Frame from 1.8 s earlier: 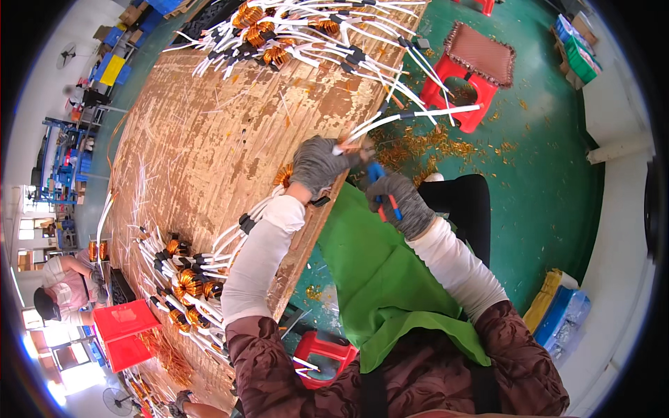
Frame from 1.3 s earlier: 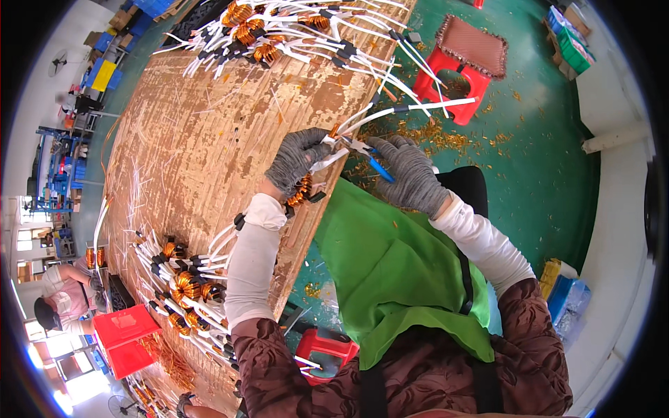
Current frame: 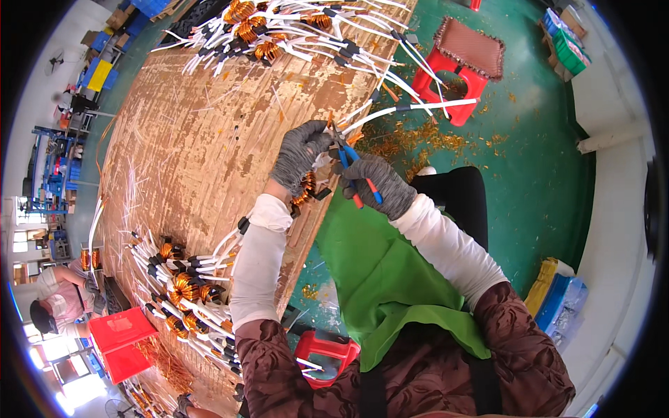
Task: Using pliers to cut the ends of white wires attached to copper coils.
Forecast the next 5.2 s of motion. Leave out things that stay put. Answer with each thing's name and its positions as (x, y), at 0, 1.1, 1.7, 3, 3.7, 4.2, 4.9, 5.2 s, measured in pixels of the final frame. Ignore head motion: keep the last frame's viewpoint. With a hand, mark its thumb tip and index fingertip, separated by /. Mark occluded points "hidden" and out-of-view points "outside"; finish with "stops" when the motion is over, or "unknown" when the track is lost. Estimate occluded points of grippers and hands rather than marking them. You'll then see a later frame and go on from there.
blue and red handled cutting pliers: (347, 155) (377, 151) (362, 155) (366, 150) (361, 132) (413, 220) (402, 219) (404, 217)
copper coil with white wires: (302, 187) (301, 192) (287, 181) (286, 179) (287, 177) (293, 180) (292, 184) (277, 166)
left hand: (332, 136)/(333, 131) (338, 149)/(339, 143) (344, 150)/(341, 145) (339, 154)/(340, 150) (346, 153)/(344, 143) (350, 151)/(339, 147) (306, 205)/(294, 168) (284, 175)/(277, 146)
right hand: (352, 170)/(340, 161) (388, 175)/(383, 134) (378, 178)/(377, 138) (362, 150)/(355, 148) (358, 147)/(360, 138) (414, 235)/(402, 223) (403, 235)/(396, 223) (404, 233)/(399, 221)

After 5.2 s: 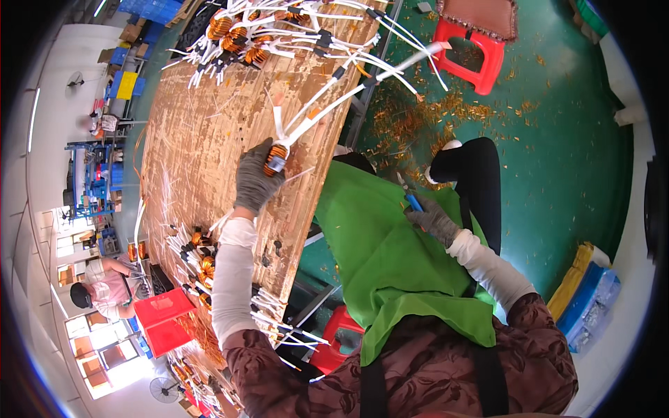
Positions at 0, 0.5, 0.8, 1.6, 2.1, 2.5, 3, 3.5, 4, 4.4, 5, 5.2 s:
blue and red handled cutting pliers: (411, 198) (412, 190) (379, 171) (346, 120) (344, 120) (348, 114) (340, 113) (336, 136) (344, 140) (383, 106) (339, 119) (345, 115)
copper coil with white wires: (276, 160) (294, 177) (299, 179) (303, 180) (307, 184) (306, 184) (303, 188) (309, 184) stops
left hand: (283, 167)/(274, 142) (274, 168)/(269, 154) (302, 123)/(298, 117) (307, 129)/(310, 122) (312, 132)/(316, 121) (314, 133)/(318, 124) (310, 133)/(319, 127) (317, 133)/(316, 124) (339, 131)/(321, 132) (318, 126)/(316, 123) (311, 129)/(314, 121) (312, 130)/(316, 120)
right hand: (409, 214)/(407, 201) (409, 209)/(409, 193) (387, 189)/(379, 160) (369, 130)/(347, 102) (366, 130)/(341, 106) (373, 124)/(345, 100) (366, 114)/(332, 99) (344, 150)/(334, 130) (350, 155)/(348, 153) (378, 126)/(374, 98) (366, 133)/(340, 104) (366, 122)/(333, 101)

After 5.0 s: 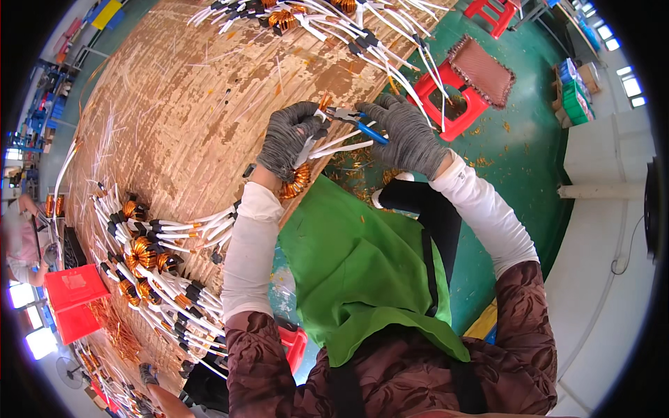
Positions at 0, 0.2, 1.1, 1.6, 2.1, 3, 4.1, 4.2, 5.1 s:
blue and red handled cutting pliers: (358, 121) (365, 119) (361, 142) (398, 123) (348, 121) (391, 121) (320, 97) (320, 96) (447, 186)
copper coil with white wires: (294, 180) (295, 179) (292, 178) (294, 178) (294, 179) (293, 174) (270, 167) (272, 165) (262, 125)
left hand: (323, 120)/(325, 113) (325, 121)/(328, 112) (343, 128)/(323, 125) (343, 125)/(323, 125) (323, 123)/(327, 116) (344, 118)/(325, 119) (313, 133)/(310, 117) (318, 134)/(313, 117) (310, 133)/(315, 113)
right hand: (380, 145)/(366, 107) (381, 134)/(361, 101) (362, 159)/(355, 152) (389, 142)/(391, 114) (369, 144)/(365, 114) (383, 127)/(375, 117) (322, 112)/(322, 113) (322, 109)/(321, 106) (445, 183)/(438, 180)

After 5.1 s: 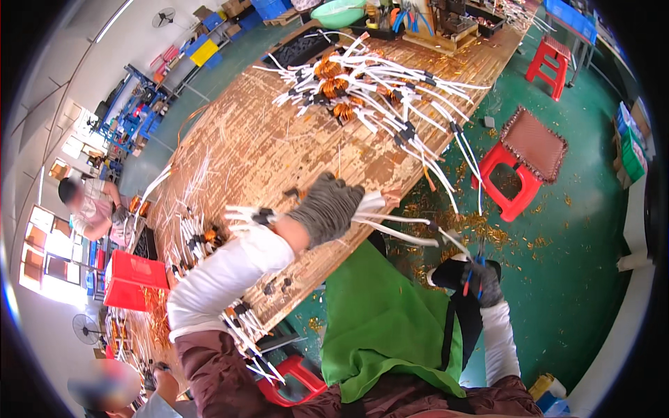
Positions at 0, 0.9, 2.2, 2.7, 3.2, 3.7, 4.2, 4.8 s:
blue and red handled cutting pliers: (477, 265) (453, 277) (448, 296) (445, 283) (440, 258) (443, 262) (453, 260) (439, 278)
copper coil with white wires: (308, 204) (293, 116) stops
copper coil with white wires: hidden hidden (251, 238) (279, 225) (287, 225) (288, 227) (294, 229) (288, 227)
left hand: (347, 213)/(353, 198) (262, 189)/(268, 177) (302, 215)/(297, 211) (418, 225)/(428, 215) (436, 229)/(438, 225) (439, 237)/(438, 232) (439, 256)/(439, 258) (444, 269)/(431, 258)
right hand: (474, 263)/(470, 259) (453, 283)/(448, 272) (444, 302)/(443, 292) (437, 294)/(440, 282) (429, 273)/(447, 250) (440, 274)/(454, 250) (455, 270)/(460, 243) (435, 295)/(433, 283)

